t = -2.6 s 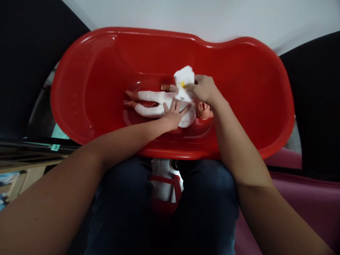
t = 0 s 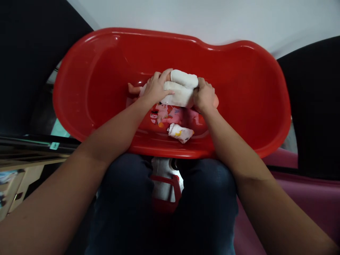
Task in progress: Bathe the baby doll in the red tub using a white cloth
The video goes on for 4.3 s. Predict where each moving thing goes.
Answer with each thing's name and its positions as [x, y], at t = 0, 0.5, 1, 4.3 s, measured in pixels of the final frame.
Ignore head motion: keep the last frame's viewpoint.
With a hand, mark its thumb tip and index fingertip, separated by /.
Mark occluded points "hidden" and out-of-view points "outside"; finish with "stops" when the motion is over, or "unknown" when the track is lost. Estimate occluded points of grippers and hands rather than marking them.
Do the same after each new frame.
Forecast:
white cloth with yellow print: [180, 132] [189, 111] [200, 85] [215, 87]

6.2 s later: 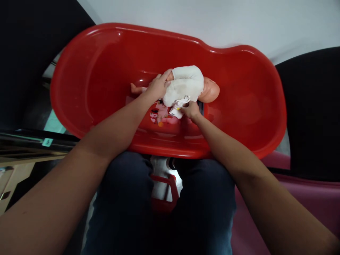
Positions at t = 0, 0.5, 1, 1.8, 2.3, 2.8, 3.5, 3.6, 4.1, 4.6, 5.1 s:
white cloth with yellow print: [179, 107] [200, 81] [171, 92] [166, 96] [167, 98] [156, 71] [165, 82] [166, 84] [151, 80] [147, 77] [161, 76]
left hand: [169, 82]/[170, 70] [169, 82]/[172, 69] [170, 81]/[175, 71] [170, 89]/[164, 71] [174, 110]/[172, 86] [157, 76]/[155, 61] [162, 89]/[167, 81] [162, 93]/[170, 83] [154, 88]/[153, 82] [155, 82]/[149, 79] [163, 82]/[162, 80]
right hand: [180, 110]/[181, 106] [197, 86]/[201, 76] [175, 106]/[170, 89] [175, 92]/[173, 73] [175, 90]/[175, 72] [180, 86]/[179, 72] stops

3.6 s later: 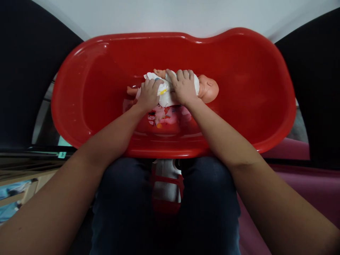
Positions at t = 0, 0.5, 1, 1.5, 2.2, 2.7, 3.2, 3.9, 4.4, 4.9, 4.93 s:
white cloth with yellow print: [158, 85] [144, 84] [139, 81] [152, 78] [142, 78] [141, 82] [152, 85] [148, 85] [151, 95] [148, 91] [148, 90]
left hand: [156, 95]/[162, 83] [148, 91]/[146, 86] [148, 86]/[142, 84] [154, 84]/[153, 82] [151, 81]/[145, 86] [146, 89]/[145, 88] [154, 93]/[155, 85] [151, 96]/[152, 91] [156, 106]/[154, 100] [149, 101]/[149, 94] [149, 100]/[149, 93]

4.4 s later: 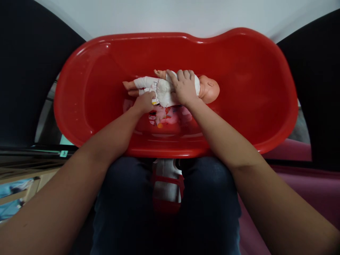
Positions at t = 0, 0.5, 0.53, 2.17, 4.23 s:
left hand: [157, 106]/[155, 100] [150, 101]/[150, 94] [150, 100]/[150, 93] [153, 101]/[154, 100] unknown

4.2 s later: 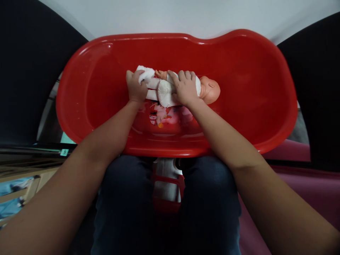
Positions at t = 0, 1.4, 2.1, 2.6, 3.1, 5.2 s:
baby doll with white body: [173, 91] [176, 95] [176, 103] [174, 101] [176, 102] [166, 108]
white cloth with yellow print: hidden hidden [144, 125] [144, 125] [144, 125] [172, 95]

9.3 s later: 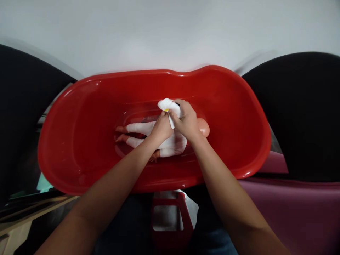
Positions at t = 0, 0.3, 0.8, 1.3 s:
white cloth with yellow print: [169, 109] [175, 109] stops
right hand: [169, 110]/[170, 102] [174, 109]/[176, 107] [178, 105]/[181, 111] [176, 107]/[181, 111]

